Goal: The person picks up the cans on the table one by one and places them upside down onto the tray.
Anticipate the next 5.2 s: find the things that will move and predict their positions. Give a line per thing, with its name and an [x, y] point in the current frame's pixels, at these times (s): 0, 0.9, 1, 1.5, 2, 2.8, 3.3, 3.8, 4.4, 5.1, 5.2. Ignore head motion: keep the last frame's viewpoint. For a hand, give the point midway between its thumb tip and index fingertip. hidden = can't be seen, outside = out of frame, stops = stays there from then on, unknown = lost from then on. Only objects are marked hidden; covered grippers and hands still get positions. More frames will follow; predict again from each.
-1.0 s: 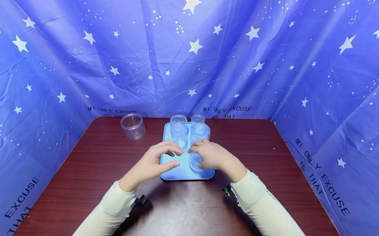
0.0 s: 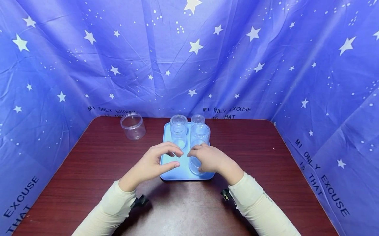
left hand: [185, 161] [186, 161] [186, 161] [186, 161] [185, 162] [186, 161] [188, 162] [191, 157] [184, 145] [174, 128] [173, 127]
right hand: [199, 164] [200, 163] [200, 164] [201, 161] [202, 158] [202, 157] [203, 158] stops

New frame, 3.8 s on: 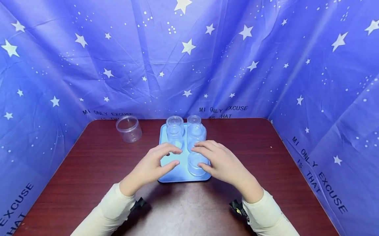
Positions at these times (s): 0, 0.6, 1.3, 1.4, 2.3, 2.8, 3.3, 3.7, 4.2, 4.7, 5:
left hand: [185, 158] [178, 146] [168, 129] [167, 129] [154, 118] [149, 113] [145, 113] [142, 114] [141, 117] [141, 118] [139, 120]

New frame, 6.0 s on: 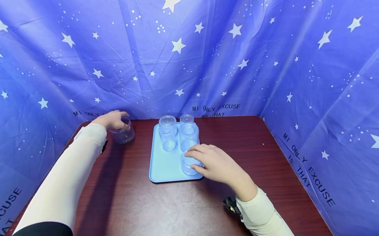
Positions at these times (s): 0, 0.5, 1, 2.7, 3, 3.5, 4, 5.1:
wide clear plastic jar: [122, 130] [122, 130] [122, 130] [126, 127] [127, 127] [129, 129] [128, 130] [137, 126]

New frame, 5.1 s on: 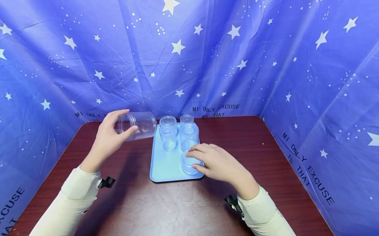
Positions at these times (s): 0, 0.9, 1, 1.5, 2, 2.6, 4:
wide clear plastic jar: [137, 126] [148, 134] [150, 135] [159, 140] [163, 145] [168, 149] [171, 153]
left hand: [137, 120] [144, 130] [145, 132] [151, 138] [156, 144] [160, 147] [162, 149]

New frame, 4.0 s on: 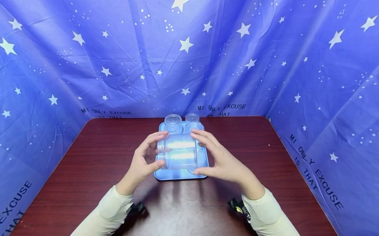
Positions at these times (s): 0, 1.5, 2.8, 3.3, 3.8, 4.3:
wide clear plastic jar: [178, 152] [178, 152] [178, 151] [176, 151] [174, 147] [172, 144]
left hand: [169, 148] [169, 150] [163, 147] [158, 139] [151, 134] [147, 132]
right hand: [197, 155] [197, 156] [197, 155] [194, 154] [190, 149] [185, 144]

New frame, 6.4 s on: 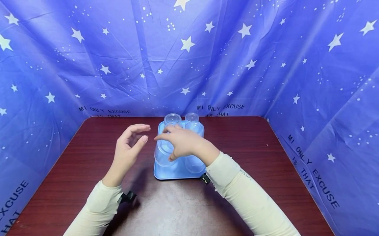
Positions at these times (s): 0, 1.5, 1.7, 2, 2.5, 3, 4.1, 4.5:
wide clear plastic jar: [168, 151] [170, 157] stops
left hand: [150, 132] [151, 132] [151, 132] [152, 133] [153, 134] [153, 134] [155, 136] [158, 138]

